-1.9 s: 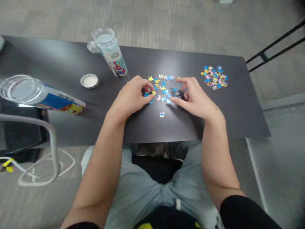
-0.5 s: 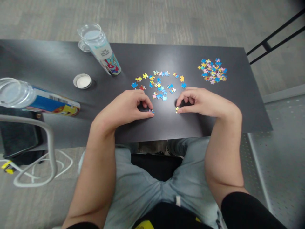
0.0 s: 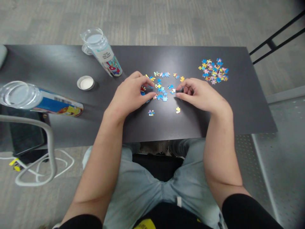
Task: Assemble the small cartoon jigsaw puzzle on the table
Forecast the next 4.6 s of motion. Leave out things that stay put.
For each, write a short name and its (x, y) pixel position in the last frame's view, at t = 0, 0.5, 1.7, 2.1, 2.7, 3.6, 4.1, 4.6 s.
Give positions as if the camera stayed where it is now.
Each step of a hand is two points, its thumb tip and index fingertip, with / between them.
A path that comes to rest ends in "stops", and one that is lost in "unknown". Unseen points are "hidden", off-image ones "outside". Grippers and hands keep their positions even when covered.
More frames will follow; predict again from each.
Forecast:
red corner puzzle piece: (143, 88) (143, 88) (143, 88) (143, 88) (143, 88) (144, 89) (143, 89) (143, 107)
left hand: (153, 95)/(153, 89) (153, 90)/(156, 86) (137, 86)/(140, 83) (132, 93)/(135, 86) (134, 96)/(134, 91) (142, 93)/(142, 89) (140, 88)/(143, 88) (145, 107)/(142, 107)

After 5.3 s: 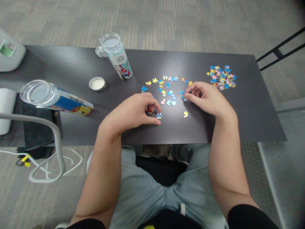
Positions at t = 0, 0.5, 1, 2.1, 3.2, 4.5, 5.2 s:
left hand: (160, 123)/(158, 115) (165, 115)/(163, 110) (154, 110)/(148, 107) (152, 107)/(148, 105) (159, 99)/(159, 96) (154, 114)/(152, 106) (151, 109)/(152, 107)
right hand: (182, 96)/(186, 96) (183, 97)/(186, 96) (194, 85)/(193, 85) (173, 83)/(171, 81) (182, 69)/(183, 69) (165, 96)/(167, 93) (161, 106)/(159, 103)

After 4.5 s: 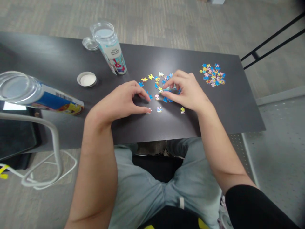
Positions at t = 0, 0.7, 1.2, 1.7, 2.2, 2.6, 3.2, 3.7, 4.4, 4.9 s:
red corner puzzle piece: (149, 111) (150, 103) (150, 103) (150, 107) (152, 108) (152, 110) (152, 110) (152, 112) (154, 114) (154, 114)
pink puzzle piece: (157, 97) (155, 100) (152, 102) (153, 106) (155, 107) (156, 109) (156, 109) (155, 110) (157, 113) (157, 113)
left hand: (151, 111)/(148, 103) (147, 106)/(149, 105) (149, 106)/(150, 103) (148, 109)/(149, 107) (151, 111)/(151, 108) (154, 106)/(151, 105) (155, 107)/(152, 107) (155, 110)/(150, 108) (156, 111)/(152, 108) (141, 94)/(142, 89)
right hand: (162, 94)/(163, 90) (157, 103)/(155, 101) (154, 105)/(155, 102) (159, 112)/(162, 107) (156, 112)/(160, 107) (159, 104)/(162, 103) (161, 100)/(164, 99) (156, 110)/(160, 104) (178, 77)/(180, 78) (171, 89)/(170, 87)

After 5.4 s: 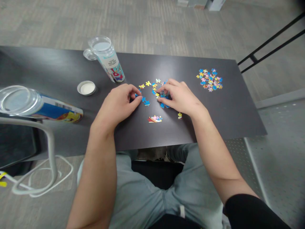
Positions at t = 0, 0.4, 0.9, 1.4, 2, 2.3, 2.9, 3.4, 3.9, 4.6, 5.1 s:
yellow puzzle piece with blue marks: (157, 95) (155, 102) (154, 105) (155, 106) (160, 107) (165, 114) (163, 116) stops
left hand: (139, 98)/(140, 97) (141, 99)/(142, 98) (142, 100)/(143, 100) (143, 101)/(144, 100) (153, 115)/(147, 108) (157, 120)/(151, 113) (157, 119)/(150, 113) (159, 117)/(154, 113) (156, 112)/(152, 108) (134, 101)/(134, 97) (136, 99)/(135, 98)
right hand: (160, 99)/(157, 95) (157, 106)/(156, 102) (156, 109)/(153, 103) (158, 109)/(157, 106) (160, 112)/(160, 108) (164, 120)/(165, 114) (161, 122)/(163, 113) (162, 119)/(164, 115) (167, 97)/(170, 97) (181, 111)/(185, 107) (175, 122)/(180, 117)

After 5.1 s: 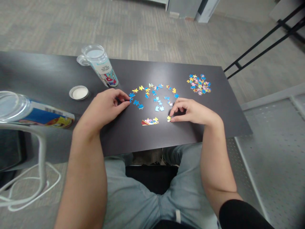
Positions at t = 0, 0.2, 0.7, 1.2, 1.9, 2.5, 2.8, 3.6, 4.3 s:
yellow edge puzzle piece: (135, 90) (135, 90) (135, 90) (135, 90) (134, 94) (137, 94) (136, 94) (158, 122) (161, 121)
left hand: (130, 104)/(129, 102) (131, 103)/(129, 102) (131, 106)/(131, 104) (129, 108)/(129, 107) (130, 105)/(129, 105) (130, 105)/(129, 105) (129, 105)/(129, 105) (154, 119)/(152, 118) (154, 119)/(153, 118)
right hand: (167, 125)/(173, 120) (169, 115)/(173, 109) (168, 99)/(168, 97) (148, 82)/(144, 81) (137, 96)/(137, 93) (142, 95)/(139, 93) (140, 95)/(141, 92) (159, 123)/(163, 122) (162, 124)/(165, 119)

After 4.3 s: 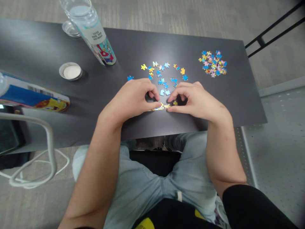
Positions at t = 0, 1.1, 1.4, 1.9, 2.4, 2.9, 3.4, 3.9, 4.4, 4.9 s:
yellow corner puzzle piece: (175, 103) (175, 105) (171, 106) (170, 106) (171, 109) stops
yellow knobbed puzzle piece: (144, 67) (144, 67) (144, 67) (144, 67) (144, 67) (144, 67) (142, 68) (173, 98) (172, 103) (172, 104)
left hand: (158, 104)/(157, 103) (162, 105)/(158, 103) (162, 104)/(158, 103) (150, 95)/(148, 93) (130, 87)/(126, 86) (131, 89)/(128, 83) (129, 88)/(128, 83) (150, 99)/(146, 91) (169, 111)/(161, 104) (169, 111)/(162, 105)
right hand: (167, 110)/(170, 105) (174, 110)/(175, 105) (170, 110)/(172, 106) (173, 102)/(175, 100) (169, 112)/(170, 109) (167, 65)/(164, 63) (140, 73)/(145, 69) (171, 101)/(175, 97) (171, 104)/(172, 101) (172, 104)/(174, 102)

